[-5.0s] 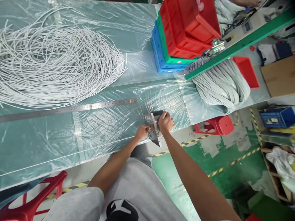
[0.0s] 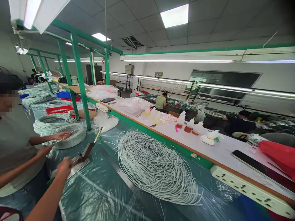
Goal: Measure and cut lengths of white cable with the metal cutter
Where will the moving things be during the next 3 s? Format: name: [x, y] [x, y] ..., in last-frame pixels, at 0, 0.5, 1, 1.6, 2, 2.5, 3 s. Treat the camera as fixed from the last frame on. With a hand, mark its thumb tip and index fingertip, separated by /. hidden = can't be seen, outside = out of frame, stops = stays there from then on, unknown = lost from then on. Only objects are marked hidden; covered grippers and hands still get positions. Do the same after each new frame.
white cable length: [53, 145] [53, 145] [64, 212] outside outside outside outside

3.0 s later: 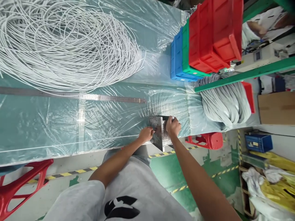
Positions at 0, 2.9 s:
left hand: [153, 131]/[153, 134] [160, 132]/[153, 134]

